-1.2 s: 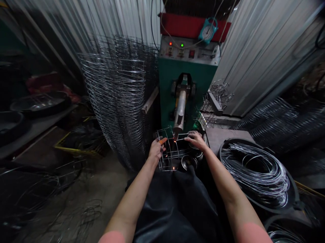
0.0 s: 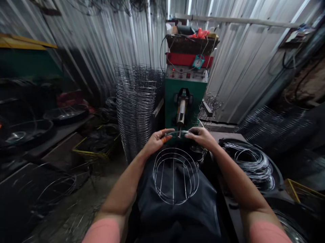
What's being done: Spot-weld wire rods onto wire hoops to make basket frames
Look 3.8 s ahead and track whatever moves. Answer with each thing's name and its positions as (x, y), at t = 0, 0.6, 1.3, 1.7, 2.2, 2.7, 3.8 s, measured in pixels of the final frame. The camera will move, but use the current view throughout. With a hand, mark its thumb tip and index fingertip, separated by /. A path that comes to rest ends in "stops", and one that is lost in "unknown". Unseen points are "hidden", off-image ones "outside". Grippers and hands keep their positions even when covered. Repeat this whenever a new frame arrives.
round wire basket frame with handle: (175, 174) (177, 189) (178, 188) (177, 186) (178, 184) (179, 183) (180, 179)
left hand: (172, 137)/(172, 130) (171, 144)/(170, 141) (173, 144)/(175, 139) (172, 141)/(175, 138) (172, 140)/(175, 138) (173, 138)/(175, 139) (173, 137)/(174, 138)
right hand: (186, 135)/(186, 135) (191, 145)/(189, 145) (189, 146)/(184, 141) (186, 142)/(183, 140) (184, 140)/(182, 139) (183, 139)/(182, 140) (188, 139)/(189, 144)

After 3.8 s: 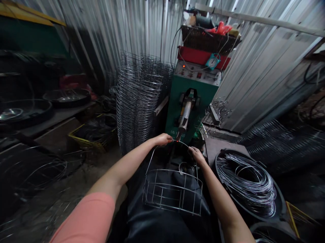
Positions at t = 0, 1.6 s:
round wire basket frame with handle: (173, 189) (163, 190)
left hand: (172, 141)/(173, 141) (143, 181)/(145, 179)
right hand: (188, 146)/(188, 150) (202, 166)/(199, 163)

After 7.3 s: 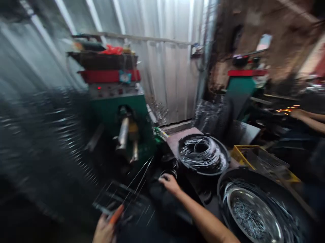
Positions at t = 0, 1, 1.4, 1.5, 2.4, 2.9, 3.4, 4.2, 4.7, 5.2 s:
round wire basket frame with handle: (125, 205) (117, 196) (117, 196) (117, 195) (114, 189) (110, 191) (118, 197) (119, 199) stops
left hand: (124, 207)/(116, 204) (114, 201)/(109, 199) (111, 200)/(108, 198) (111, 199)/(107, 197) (109, 189)/(105, 191) (109, 189)/(103, 191) (113, 219)/(103, 200) unknown
right hand: (159, 180)/(159, 182) (136, 165)/(139, 169) (132, 164)/(136, 168) (132, 164)/(135, 167) (132, 169)/(133, 170) (131, 186)/(132, 185) (137, 182)/(137, 189) (195, 175)/(194, 172) (241, 204)/(242, 201) (250, 206)/(251, 204)

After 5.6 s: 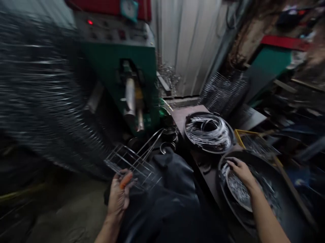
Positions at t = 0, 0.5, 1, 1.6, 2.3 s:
round wire basket frame with handle: (134, 167) (126, 167) (128, 164) (126, 159) (124, 157)
short wire rod: (227, 161) (146, 136) (142, 134) (139, 129) hidden
left hand: (131, 174)/(124, 173) (121, 176)/(118, 173) (120, 171)/(120, 170) (121, 164)/(119, 165) (125, 162)/(120, 164)
right hand: (225, 161)/(223, 159) (147, 136)/(150, 141) (142, 133)/(146, 139) (140, 129)/(144, 133) (146, 155)/(147, 159)

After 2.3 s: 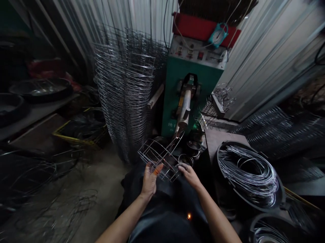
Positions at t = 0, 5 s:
left hand: (161, 166)/(155, 164) (124, 143)/(125, 144)

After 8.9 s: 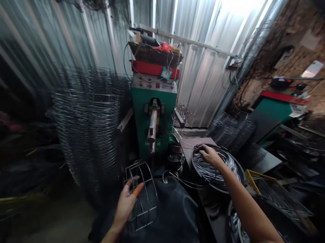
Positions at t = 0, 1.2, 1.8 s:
curved wire hoop: (190, 165) (159, 155) (160, 154)
right hand: (200, 151)/(198, 151) (168, 154)/(167, 155) (169, 153)/(168, 154)

